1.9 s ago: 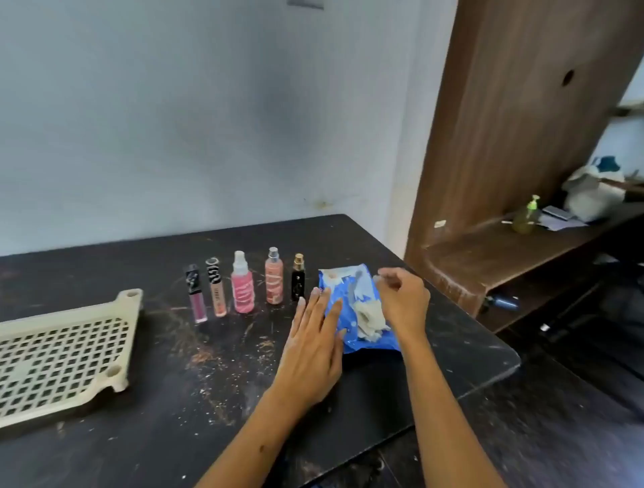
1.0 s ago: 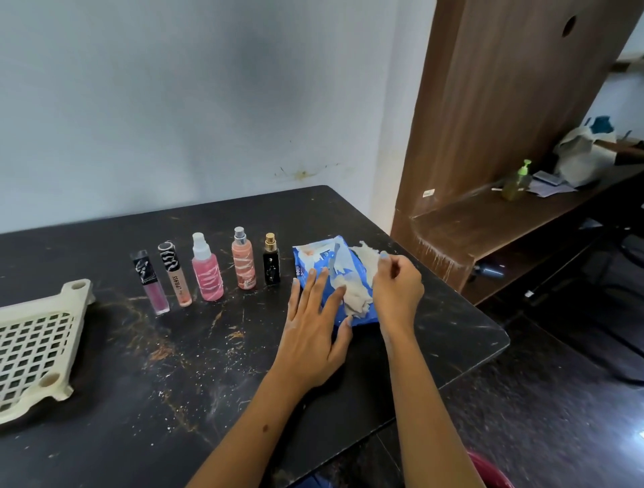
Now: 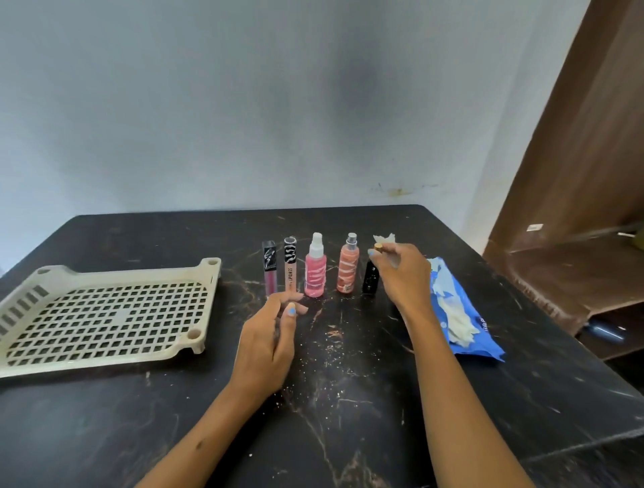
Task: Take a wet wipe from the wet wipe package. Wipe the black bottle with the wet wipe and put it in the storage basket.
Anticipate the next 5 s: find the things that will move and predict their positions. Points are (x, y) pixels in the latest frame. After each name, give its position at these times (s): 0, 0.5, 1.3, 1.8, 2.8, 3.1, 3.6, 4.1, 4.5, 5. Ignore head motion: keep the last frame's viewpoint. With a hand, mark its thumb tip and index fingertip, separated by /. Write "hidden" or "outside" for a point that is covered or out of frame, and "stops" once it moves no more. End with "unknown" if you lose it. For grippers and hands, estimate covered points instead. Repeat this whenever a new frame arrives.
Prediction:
black bottle with gold nozzle: (370, 276) (379, 283) (254, 305) (252, 307) (256, 318) (254, 316) stops
white wet wipe: (385, 242) (392, 255) (282, 299) (279, 309) (263, 312) (257, 315) (259, 312) (257, 319) (262, 312) (262, 321)
left hand: (291, 305)/(306, 296) (276, 314)/(290, 308) (239, 296)/(267, 307) (238, 296)/(262, 307) (247, 303)/(276, 300) stops
right hand: (374, 248)/(378, 246) (389, 254)/(389, 258) (297, 298)/(288, 283) (282, 313)/(280, 293) (275, 313)/(266, 300) (272, 316)/(262, 302) (276, 315)/(264, 297) (275, 314)/(262, 301) (279, 310)/(267, 294) (279, 314)/(265, 304)

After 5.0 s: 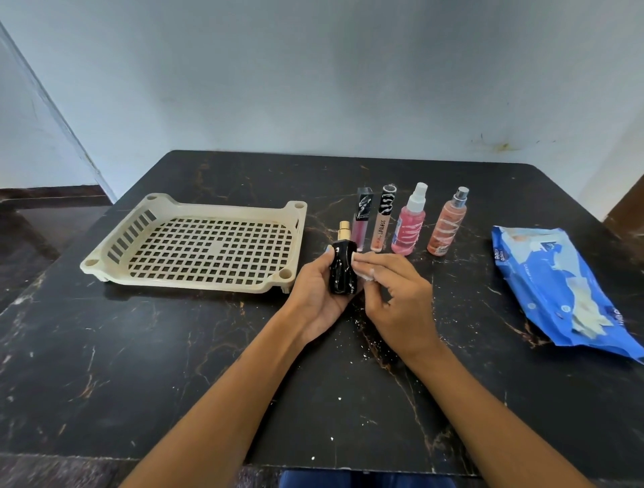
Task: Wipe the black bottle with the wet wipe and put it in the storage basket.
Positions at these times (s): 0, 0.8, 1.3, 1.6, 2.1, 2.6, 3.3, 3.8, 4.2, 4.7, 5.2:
white wet wipe: (362, 272) (361, 270) (368, 263) (367, 266) (360, 277) (353, 285) (358, 283) (354, 287) (357, 280) (367, 273) (357, 272)
right hand: (372, 267)/(358, 255) (374, 266)/(359, 251) (380, 265)/(366, 248) (378, 265)/(363, 250) (372, 272)/(357, 265) (363, 278)/(349, 268) (367, 278)/(354, 269) (363, 279)/(351, 276) (367, 277)/(354, 269) (383, 271)/(364, 263) (368, 275)/(356, 259)

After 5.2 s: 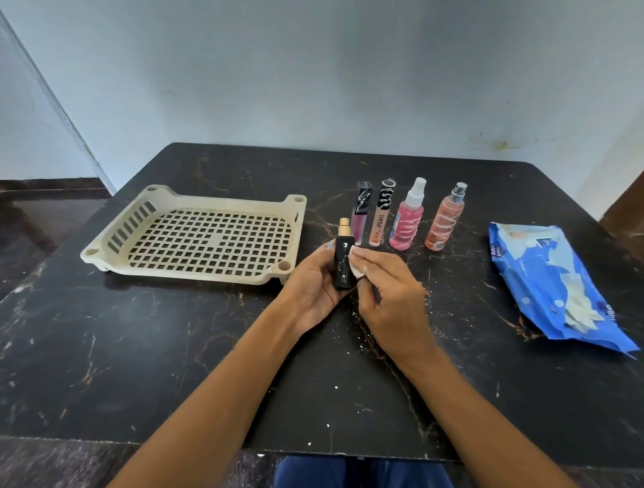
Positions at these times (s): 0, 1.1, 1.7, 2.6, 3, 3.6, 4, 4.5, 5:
white wet wipe: (355, 265) (360, 274) (359, 273) (353, 274) (357, 282) (363, 267) (352, 283) (357, 274) (352, 282)
right hand: (367, 268)/(355, 252) (372, 268)/(357, 262) (372, 268)/(357, 259) (365, 270)/(351, 260) (368, 273)/(353, 272) (375, 265)/(361, 252) (363, 274)/(350, 266) (370, 272)/(356, 258) (361, 277)/(347, 265)

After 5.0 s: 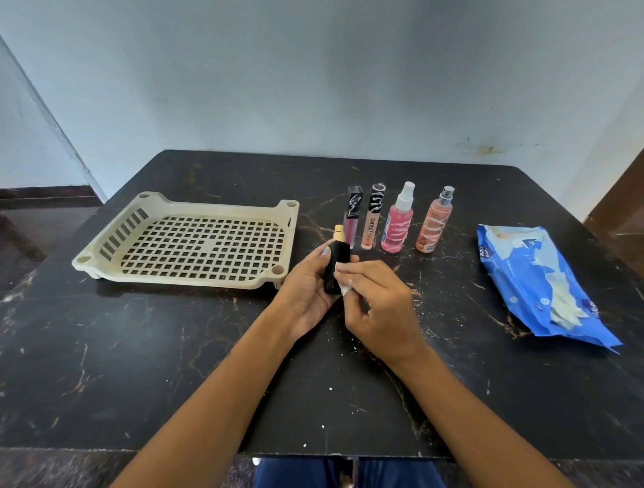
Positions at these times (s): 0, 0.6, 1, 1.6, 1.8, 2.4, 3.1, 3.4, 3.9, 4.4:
white wet wipe: (344, 285) (343, 280) (349, 276) (357, 264) (349, 266) (350, 282) (352, 281) (351, 266) (345, 296) (351, 276)
left hand: (330, 251)/(351, 242) (330, 251)/(350, 243) (332, 257)/(351, 239) (340, 253)/(356, 251) (341, 252)/(357, 248) (342, 260)/(355, 244) (339, 255)/(359, 252) (339, 257)/(358, 251) (336, 256)/(357, 258) (334, 257)/(357, 252)
right hand: (353, 280)/(339, 268) (353, 278)/(341, 265) (359, 274)/(346, 262) (368, 267)/(359, 245) (359, 272)/(352, 247) (358, 276)/(346, 269) (362, 276)/(349, 272) (364, 272)/(350, 262) (353, 286)/(340, 289) (362, 275)/(347, 267)

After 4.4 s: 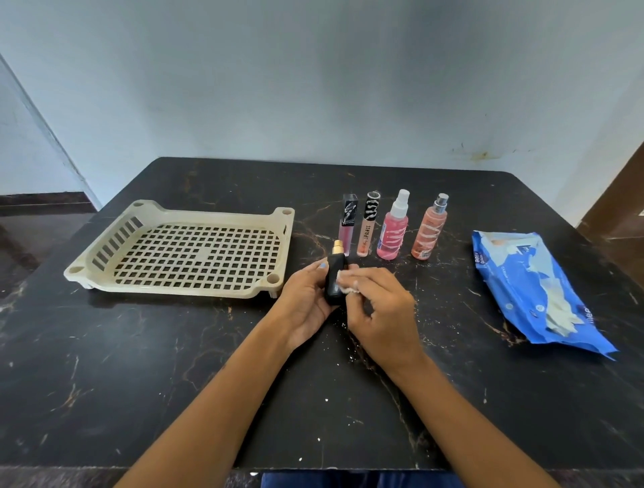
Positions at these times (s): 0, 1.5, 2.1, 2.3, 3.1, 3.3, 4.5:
white wet wipe: (346, 285) (341, 272) (351, 270) (347, 279) (337, 284) (349, 275) (327, 287)
left hand: (330, 265)/(352, 260) (334, 261)/(350, 257) (339, 268)/(354, 261) (342, 265)/(354, 263) (329, 265)/(352, 260) (330, 274)/(352, 257) (299, 241)/(344, 252)
right hand: (358, 283)/(342, 276) (348, 278)/(342, 263) (359, 275)/(348, 260) (357, 284)/(349, 276) (349, 288)/(337, 279) (357, 280)/(347, 269) (338, 298)/(326, 283)

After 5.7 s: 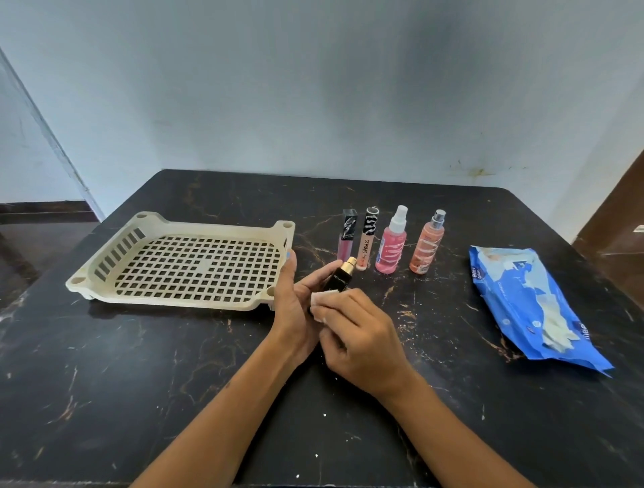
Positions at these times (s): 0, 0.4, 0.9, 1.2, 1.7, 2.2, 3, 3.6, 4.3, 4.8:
black bottle with gold nozzle: (335, 286) (328, 291) (328, 289) (328, 284) (322, 286) (319, 288) (323, 291) (341, 303) (320, 292) (321, 295)
white wet wipe: (320, 300) (340, 282) (344, 280) (318, 310) (322, 306) (324, 303) (332, 287) (364, 270) (323, 311) (330, 292)
left hand: (291, 253)/(342, 267) (328, 276)/(348, 268) (321, 276)/(346, 276) (331, 270)/(359, 285) (313, 270)/(357, 282) (324, 267)/(366, 288) (316, 267)/(352, 272) (358, 283)/(371, 289) (315, 266)/(347, 283) (316, 269)/(352, 277)
right hand: (331, 312)/(318, 304) (345, 295)/(339, 275) (352, 291)/(347, 270) (328, 313)/(317, 301) (331, 315)/(322, 302) (333, 312)/(323, 296) (342, 298)/(333, 280) (369, 280)/(365, 260) (332, 320)/(325, 312) (340, 301)/(330, 288)

